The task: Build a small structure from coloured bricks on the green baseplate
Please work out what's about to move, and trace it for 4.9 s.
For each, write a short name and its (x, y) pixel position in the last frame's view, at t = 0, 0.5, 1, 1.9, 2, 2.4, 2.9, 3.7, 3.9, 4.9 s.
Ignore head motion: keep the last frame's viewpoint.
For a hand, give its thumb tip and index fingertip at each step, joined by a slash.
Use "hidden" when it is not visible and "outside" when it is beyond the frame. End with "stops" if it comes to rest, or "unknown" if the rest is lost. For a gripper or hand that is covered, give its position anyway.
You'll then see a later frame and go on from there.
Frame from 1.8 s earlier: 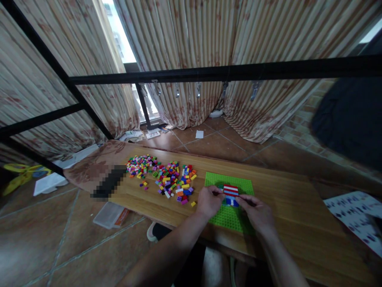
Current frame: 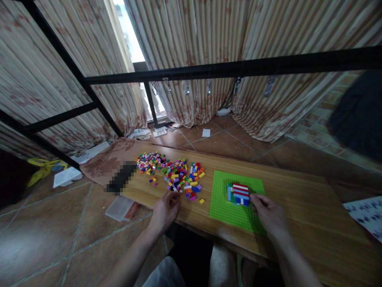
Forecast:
light purple brick: hidden hidden (220, 202) (239, 200) (247, 198) (248, 200) (246, 199) hidden hidden hidden
left hand: (179, 201)/(180, 196) (188, 196)/(186, 196) (225, 204)/(223, 206) (240, 205)/(242, 204) (239, 206)/(239, 204) (233, 203)/(235, 198) (242, 210)/(247, 203) (241, 214)/(248, 201) (239, 216)/(246, 200) (240, 215)/(249, 201)
right hand: (251, 195)/(249, 197) (250, 195)/(249, 197) (244, 203)/(241, 199) (244, 205)/(236, 197) (252, 203)/(244, 195) (254, 204)/(246, 196) (252, 204)/(243, 194) (249, 203)/(246, 196) (250, 204)/(247, 195) (250, 199)/(247, 198)

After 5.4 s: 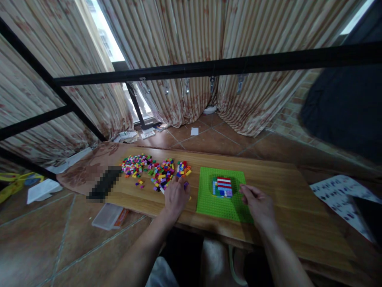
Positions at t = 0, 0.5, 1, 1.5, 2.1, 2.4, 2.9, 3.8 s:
small orange brick: hidden hidden hidden hidden (196, 185) (213, 192) (224, 194) hidden
left hand: (187, 185)/(185, 183) (184, 187)/(184, 187) (179, 189)/(181, 186) (182, 179)/(184, 176) (193, 185)/(195, 185) (213, 193)/(213, 193) (225, 195)/(230, 195) (225, 194)/(230, 195)
right hand: (242, 185)/(240, 186) (242, 186)/(239, 186) (241, 187)/(239, 187) (239, 186)/(238, 187) (240, 185)/(237, 186) (240, 185)/(238, 186) (240, 185)/(237, 186) (229, 189)/(229, 188)

